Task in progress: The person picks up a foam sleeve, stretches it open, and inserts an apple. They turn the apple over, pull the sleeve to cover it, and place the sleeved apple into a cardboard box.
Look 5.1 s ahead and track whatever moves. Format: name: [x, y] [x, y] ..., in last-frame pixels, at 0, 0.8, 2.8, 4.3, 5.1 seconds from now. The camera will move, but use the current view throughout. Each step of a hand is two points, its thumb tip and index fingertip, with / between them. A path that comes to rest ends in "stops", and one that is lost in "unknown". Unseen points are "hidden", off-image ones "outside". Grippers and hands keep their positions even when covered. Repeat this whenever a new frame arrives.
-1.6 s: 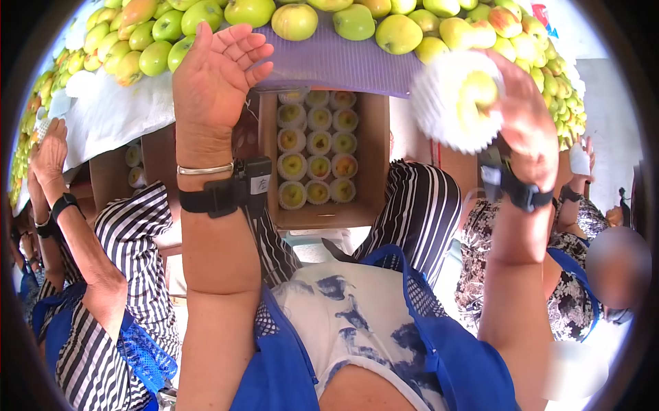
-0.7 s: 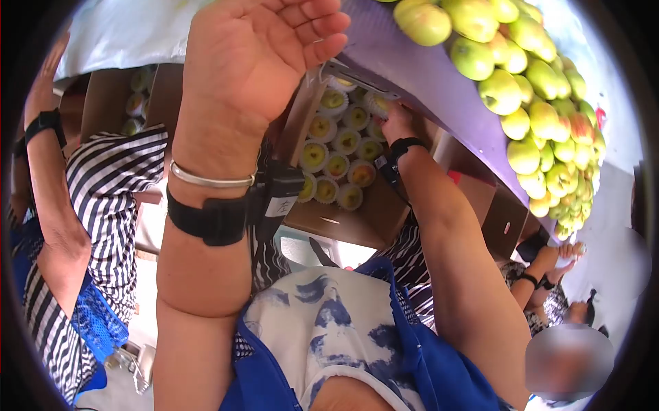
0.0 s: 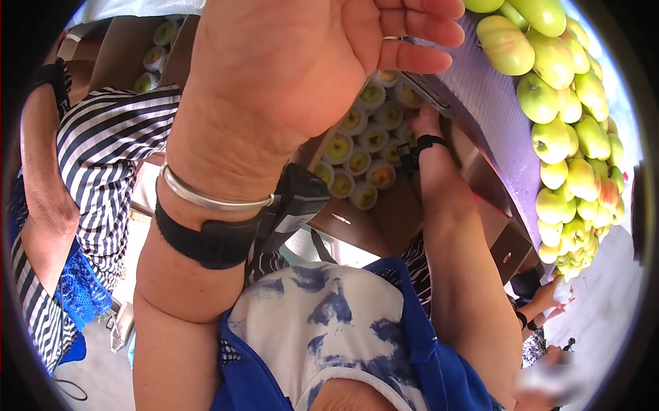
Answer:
white foam net sleeve: hidden hidden [586, 86] [603, 164] [555, 227]
right hand: [408, 96]/[413, 87] [407, 97]/[410, 92] [623, 143]/[605, 142] [600, 178]/[600, 167] [580, 212]/[573, 203]

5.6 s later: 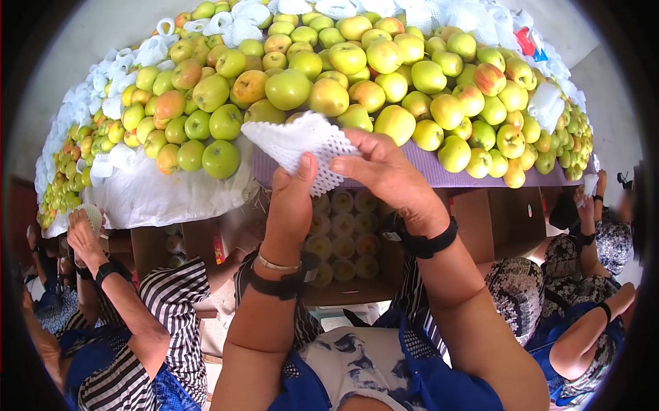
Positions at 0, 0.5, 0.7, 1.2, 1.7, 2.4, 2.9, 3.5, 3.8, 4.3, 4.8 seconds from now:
white foam net sleeve: [302, 149] [289, 178] [285, 176] [283, 173] [284, 186] [294, 225] [299, 228] [312, 183] [317, 179] [301, 165] [316, 164]
left hand: [310, 154]/[315, 130] [268, 150]/[286, 137] [261, 149]/[283, 139] [265, 155]/[279, 139] [261, 159]/[284, 154] [220, 197]/[262, 235] [209, 191]/[252, 239] [270, 177]/[287, 153] [289, 188]/[293, 162] [254, 163]/[265, 155] [267, 157]/[279, 150]
right hand: [336, 158]/[324, 144] [320, 195]/[322, 200] [317, 195]/[310, 185] [305, 219]/[300, 205] [300, 225]/[297, 223] [283, 225]/[293, 219] [295, 229]/[302, 223] [319, 201]/[329, 195] [326, 191]/[340, 185] [430, 134]/[441, 132] [448, 167]/[472, 142]

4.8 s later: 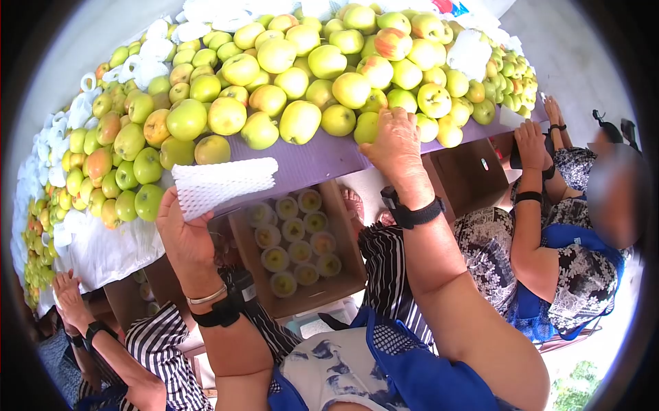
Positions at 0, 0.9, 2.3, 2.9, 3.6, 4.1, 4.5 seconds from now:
white foam net sleeve: [221, 184] [229, 181] [216, 182] [230, 184] [242, 160] [235, 152] [233, 153]
yellow-green apple: [371, 127] [368, 115] [243, 229] [259, 188] [263, 167] [242, 173] [232, 172]
left hand: [175, 192]/[185, 181] [184, 187]/[190, 179] [228, 189]/[215, 206] [227, 183]/[225, 182] [258, 191]/[238, 182] [234, 187]/[219, 163] [228, 186]/[209, 159]
right hand: [366, 145]/[386, 111] [362, 136]/[379, 99] [262, 249]/[224, 189] [269, 204]/[250, 174] [266, 191]/[264, 138] [271, 172]/[269, 148] [263, 190]/[254, 169]

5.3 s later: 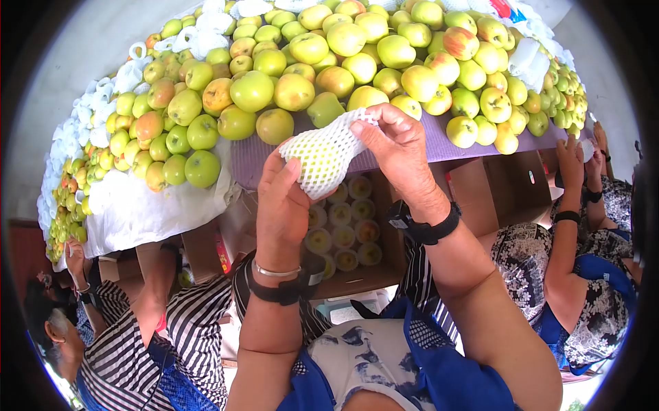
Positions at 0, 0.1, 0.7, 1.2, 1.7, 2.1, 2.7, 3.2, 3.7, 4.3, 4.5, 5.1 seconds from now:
white foam net sleeve: [325, 152] [325, 152] [329, 157] [297, 155] [291, 141] [294, 159] [329, 174] [308, 150] [316, 148] [319, 161] [323, 163] [295, 159]
yellow-green apple: [315, 163] [315, 163] [321, 166] [301, 162] [292, 144] [299, 154] [336, 175] [307, 144] [316, 144] [314, 167] [321, 169] [294, 158]
left hand: [290, 159]/[300, 139] [289, 158]/[301, 138] [313, 167]/[304, 140] [299, 164]/[287, 138] [266, 163]/[282, 131] [264, 168]/[278, 131] [306, 183]/[314, 145] [273, 167]/[280, 127] [283, 158]/[294, 128] [298, 165]/[300, 145] [302, 169]/[304, 142] [268, 164]/[282, 135]
right hand: [352, 127]/[357, 126] [350, 130]/[353, 128] [338, 142]/[337, 133] [319, 170]/[307, 160] [304, 190]/[294, 179] [327, 151]/[338, 133] [347, 122]/[338, 129] [346, 124]/[339, 128] [352, 116]/[341, 121] [349, 122]/[340, 125] [350, 121]/[342, 128] [334, 137]/[326, 143]

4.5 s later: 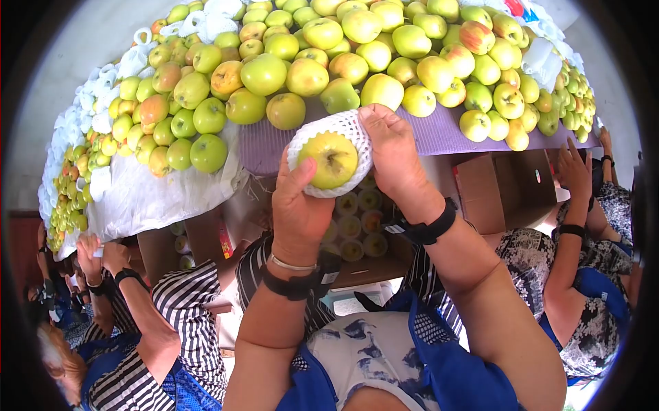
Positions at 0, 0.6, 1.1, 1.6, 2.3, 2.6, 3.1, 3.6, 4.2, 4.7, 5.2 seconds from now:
white foam net sleeve: [331, 153] [302, 148] [320, 141] [323, 152] [326, 155] [333, 156] [328, 161] [333, 165] [316, 148] [312, 152] [316, 165]
yellow-green apple: [328, 159] [301, 147] [333, 136] [330, 150] [332, 154] [338, 156] [337, 163] [336, 165] [316, 148] [312, 151] [317, 166]
left hand: [309, 160]/[312, 131] [273, 153]/[289, 123] [248, 148]/[285, 125] [278, 147]/[291, 152] [277, 149]/[281, 151] [288, 148]/[293, 147] [291, 157]/[282, 157] [290, 153]/[299, 148] [292, 151]/[299, 140] [293, 159]/[302, 136] [303, 173]/[299, 145]
right hand: [361, 111]/[352, 118] [344, 127]/[334, 133] [360, 123]/[326, 123] [342, 147]/[320, 129] [345, 157]/[320, 132] [353, 160]/[325, 130] [346, 169]/[326, 133] [350, 168]/[322, 141] [331, 156]/[319, 141] [314, 183]/[323, 106] [329, 171]/[318, 145]

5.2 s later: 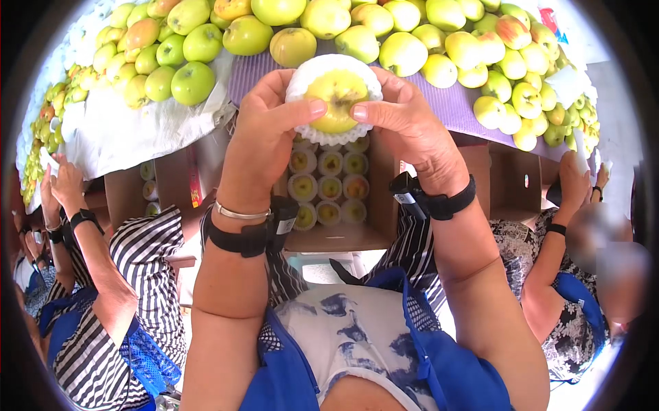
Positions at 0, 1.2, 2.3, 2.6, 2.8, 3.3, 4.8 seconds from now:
white foam net sleeve: [334, 99] [357, 135] [352, 138] [350, 138] [348, 139] [349, 135] hidden
yellow-green apple: [335, 100] [358, 133] [352, 137] [350, 137] [348, 138] [349, 134] hidden
left hand: [319, 102]/[315, 75] [158, 104]/[213, 68] [162, 122]/[228, 89] [166, 112]/[227, 82] [178, 110]/[229, 89] [187, 105]/[235, 93] [220, 77]/[241, 78]
right hand: [354, 106]/[339, 79] [350, 152]/[359, 132] [346, 122]/[357, 109] [346, 121]/[357, 109] [346, 122]/[356, 111] [345, 127]/[354, 118] [336, 95]/[329, 106]

